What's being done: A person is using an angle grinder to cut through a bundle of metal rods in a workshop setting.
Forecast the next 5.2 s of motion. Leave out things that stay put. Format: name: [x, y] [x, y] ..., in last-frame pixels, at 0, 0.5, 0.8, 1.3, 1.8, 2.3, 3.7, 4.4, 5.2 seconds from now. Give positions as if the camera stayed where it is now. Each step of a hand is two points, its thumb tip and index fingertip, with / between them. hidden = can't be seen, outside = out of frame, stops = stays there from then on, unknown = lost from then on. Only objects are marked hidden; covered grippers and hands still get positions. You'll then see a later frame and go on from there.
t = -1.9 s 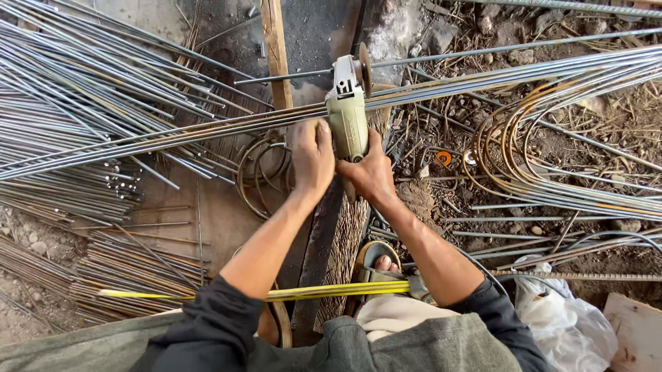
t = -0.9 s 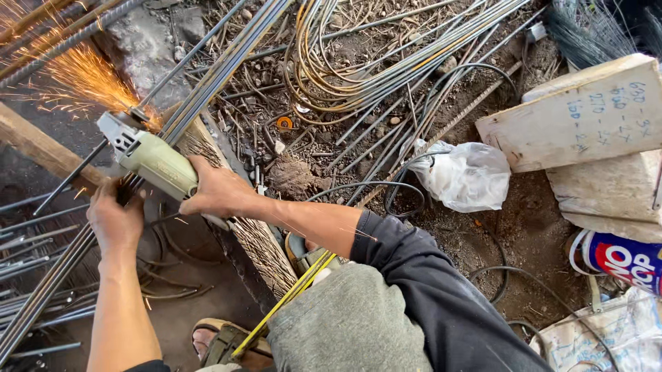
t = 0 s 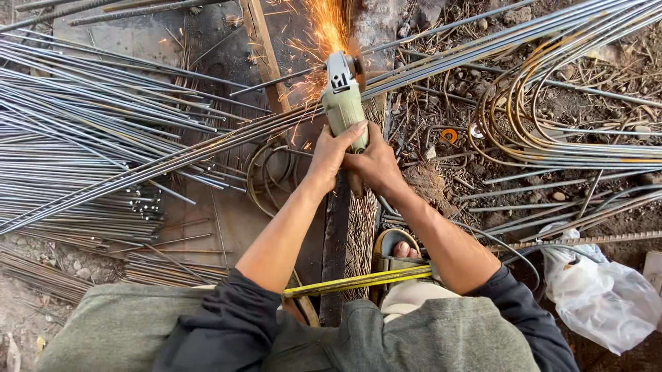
pale green angle grinder: [344, 103] [346, 112] [347, 114] [344, 110] [344, 110] [345, 113] [348, 116] stops
left hand: [369, 125]/[350, 125] [270, 131]/[254, 129] [274, 139]/[263, 128] [273, 138]/[264, 132] [274, 141]/[263, 133] [274, 142]/[263, 134] [276, 142]/[259, 138] stops

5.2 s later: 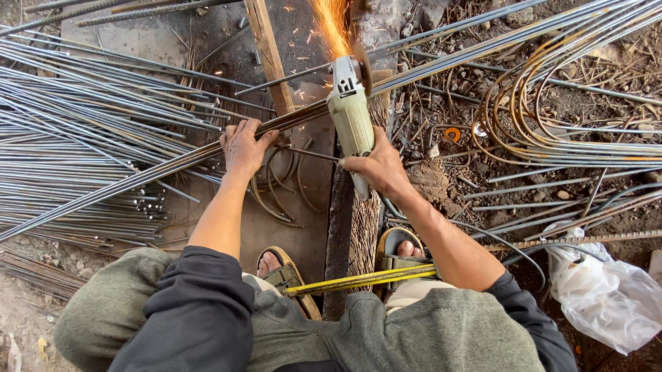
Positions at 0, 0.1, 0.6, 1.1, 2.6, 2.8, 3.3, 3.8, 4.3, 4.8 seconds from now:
left hand: [277, 134]/[261, 133] [277, 134]/[262, 132] [270, 125]/[258, 132] [254, 101]/[244, 101] [293, 131]/[283, 126] [294, 131]/[284, 126] [294, 130]/[284, 126] [294, 130]/[283, 126] [293, 131]/[284, 127] [289, 125]/[285, 127]

